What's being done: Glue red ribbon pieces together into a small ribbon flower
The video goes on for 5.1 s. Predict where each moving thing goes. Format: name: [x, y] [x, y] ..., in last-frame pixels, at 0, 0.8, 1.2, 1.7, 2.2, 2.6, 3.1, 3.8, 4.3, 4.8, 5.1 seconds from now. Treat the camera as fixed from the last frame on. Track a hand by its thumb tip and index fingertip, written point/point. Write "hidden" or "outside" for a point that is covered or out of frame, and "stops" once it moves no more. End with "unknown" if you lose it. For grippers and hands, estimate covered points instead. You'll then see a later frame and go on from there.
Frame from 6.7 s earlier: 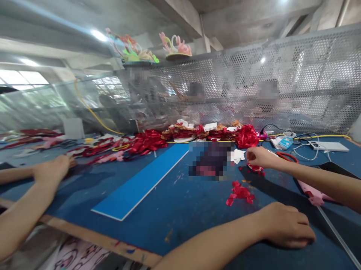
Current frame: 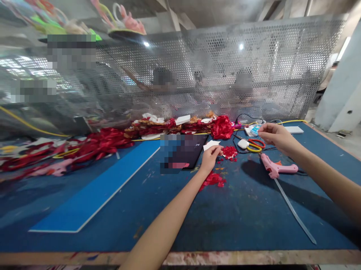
small red ribbon piece: hidden hidden hidden hidden hidden [259, 143] [243, 166] [247, 162] [249, 141] hidden hidden
left hand: [220, 147]/[222, 149] [223, 148]/[222, 148] [225, 154]/[223, 152] [227, 156]/[223, 154] [226, 152]/[222, 148] [231, 155]/[224, 147] [242, 169]/[241, 161] [244, 165]/[243, 161] [243, 166]/[246, 165] [247, 175]/[248, 177] [245, 172]/[248, 175]
right hand: [256, 135]/[260, 134] [259, 139]/[262, 138] [262, 142]/[264, 141] [260, 143]/[263, 143] [259, 144]/[263, 144] [257, 149]/[259, 149] [247, 169]/[243, 168] [252, 164]/[249, 165] [252, 145]/[251, 147] [229, 150]/[232, 148] [228, 145]/[229, 141]

